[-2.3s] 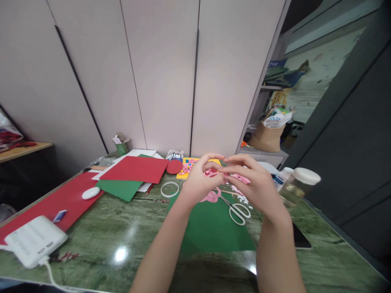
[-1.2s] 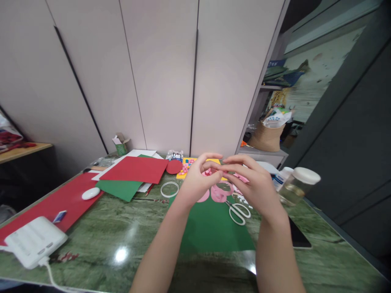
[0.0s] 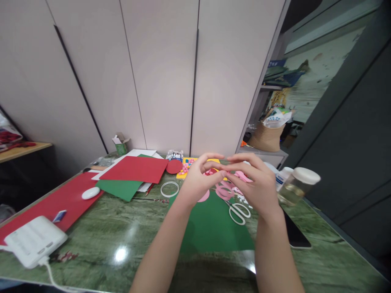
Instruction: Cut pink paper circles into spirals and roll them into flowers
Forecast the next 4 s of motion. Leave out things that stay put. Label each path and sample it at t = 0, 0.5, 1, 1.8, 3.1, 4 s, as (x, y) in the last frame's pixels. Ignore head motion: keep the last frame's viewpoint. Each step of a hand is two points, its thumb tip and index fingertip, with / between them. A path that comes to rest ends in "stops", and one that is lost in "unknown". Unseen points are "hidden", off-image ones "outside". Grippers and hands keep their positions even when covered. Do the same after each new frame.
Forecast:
pink paper spiral: (224, 190) (222, 194) (221, 193) (222, 191) (216, 191) (220, 188)
right hand: (228, 171)/(223, 169) (227, 172)/(228, 172) (228, 173)/(223, 170) (230, 175)/(225, 170) (225, 177)/(214, 171) (228, 173)/(222, 168)

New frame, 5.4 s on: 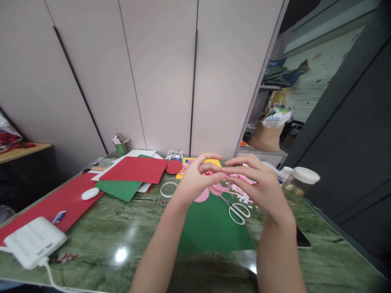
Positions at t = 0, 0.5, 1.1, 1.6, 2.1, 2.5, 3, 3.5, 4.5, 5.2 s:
pink paper spiral: (217, 188) (225, 176) (218, 187) (223, 185) (223, 193) (229, 189) (224, 190) (223, 190) (220, 190) (225, 183)
left hand: (228, 176)/(222, 160) (225, 171)/(221, 156) (226, 178)/(223, 161) (230, 178)/(227, 162) (228, 183)/(227, 163) (229, 181)/(228, 162) (228, 178)/(224, 160) (226, 179)/(223, 161) (222, 186)/(223, 163) (226, 176)/(223, 158)
right hand: (229, 177)/(221, 170) (225, 172)/(222, 169) (227, 179)/(221, 174) (225, 177)/(226, 177) (224, 182)/(217, 179) (224, 178)/(226, 180) (224, 178)/(224, 177) (226, 180)/(219, 175) (223, 185)/(215, 181) (222, 174)/(225, 175)

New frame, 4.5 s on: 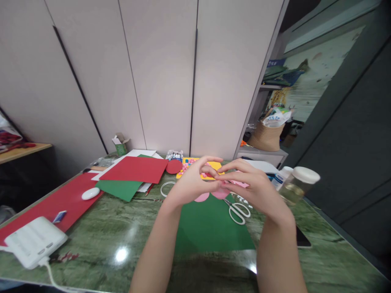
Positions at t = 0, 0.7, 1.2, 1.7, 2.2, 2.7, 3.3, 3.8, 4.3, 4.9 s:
pink paper spiral: (221, 190) (226, 183) (222, 189) (230, 172) (222, 184) (225, 172) (225, 180) (223, 177) (226, 173) (225, 177)
left hand: (222, 186)/(223, 163) (226, 176)/(223, 158) (220, 184)/(222, 162) (226, 172)/(222, 155) (220, 180)/(221, 158) (226, 175)/(222, 157) (226, 177)/(222, 159) stops
right hand: (223, 185)/(215, 181) (222, 174)/(225, 175) (223, 183)/(213, 180) (223, 170)/(223, 169) (224, 179)/(217, 175) (223, 173)/(223, 173) (227, 179)/(221, 173) (223, 178)/(218, 175) (222, 177)/(221, 173) (224, 178)/(217, 174)

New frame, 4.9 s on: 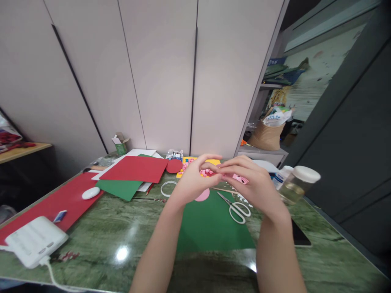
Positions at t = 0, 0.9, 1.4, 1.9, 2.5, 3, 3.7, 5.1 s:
left hand: (224, 177)/(223, 160) (220, 182)/(222, 159) (229, 178)/(227, 159) (227, 181)/(225, 160) (231, 171)/(225, 156) (230, 177)/(224, 158) (229, 176)/(225, 158) (226, 175)/(219, 157)
right hand: (224, 177)/(217, 173) (222, 180)/(214, 176) (223, 175)/(226, 178) (225, 180)/(219, 176) (227, 170)/(227, 169) (227, 176)/(219, 170) (224, 174)/(229, 175) (227, 175)/(220, 171)

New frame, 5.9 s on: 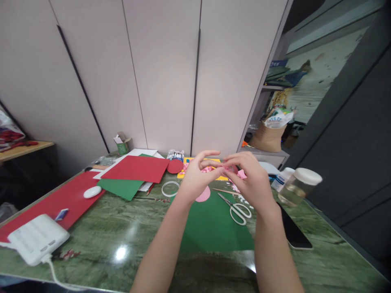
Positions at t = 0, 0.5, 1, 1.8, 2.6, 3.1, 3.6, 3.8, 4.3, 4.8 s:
pink paper spiral: (229, 169) (223, 179) (230, 169) (224, 176) (223, 183) (228, 171) (221, 177) (221, 177) (229, 168) (221, 182)
left hand: (226, 169)/(220, 154) (223, 178)/(221, 161) (227, 168)/(222, 156) (225, 179)/(224, 161) (224, 185)/(223, 164) (227, 172)/(223, 157) (222, 178)/(221, 161) (220, 177)/(221, 161) (227, 168)/(222, 155) (221, 184)/(223, 164)
right hand: (224, 169)/(224, 167) (225, 179)/(217, 172) (225, 171)/(224, 167) (220, 178)/(223, 177) (222, 186)/(216, 183) (225, 171)/(225, 172) (223, 180)/(214, 171) (222, 178)/(213, 172) (226, 170)/(225, 167) (223, 185)/(218, 181)

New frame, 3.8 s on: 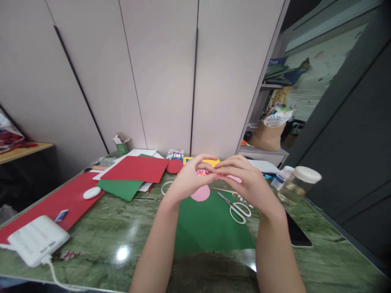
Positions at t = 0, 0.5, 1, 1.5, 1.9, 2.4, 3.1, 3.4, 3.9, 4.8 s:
pink paper spiral: (219, 177) (227, 167) (219, 181) (225, 169) (220, 176) (224, 173) (221, 183) (220, 178) (226, 174) (228, 173)
left hand: (218, 176)/(219, 161) (225, 168)/(220, 154) (220, 184)/(221, 163) (226, 171)/(223, 157) (220, 179)/(220, 161) (223, 174)/(221, 159) (221, 187)/(222, 166) (222, 181)/(221, 163) (224, 174)/(220, 158) (225, 174)/(222, 159)
right hand: (220, 177)/(211, 172) (224, 169)/(222, 166) (221, 184)/(216, 181) (225, 170)/(225, 168) (222, 180)/(218, 175) (222, 173)/(220, 171) (220, 187)/(215, 183) (219, 182)/(218, 178) (222, 174)/(220, 170) (223, 172)/(224, 173)

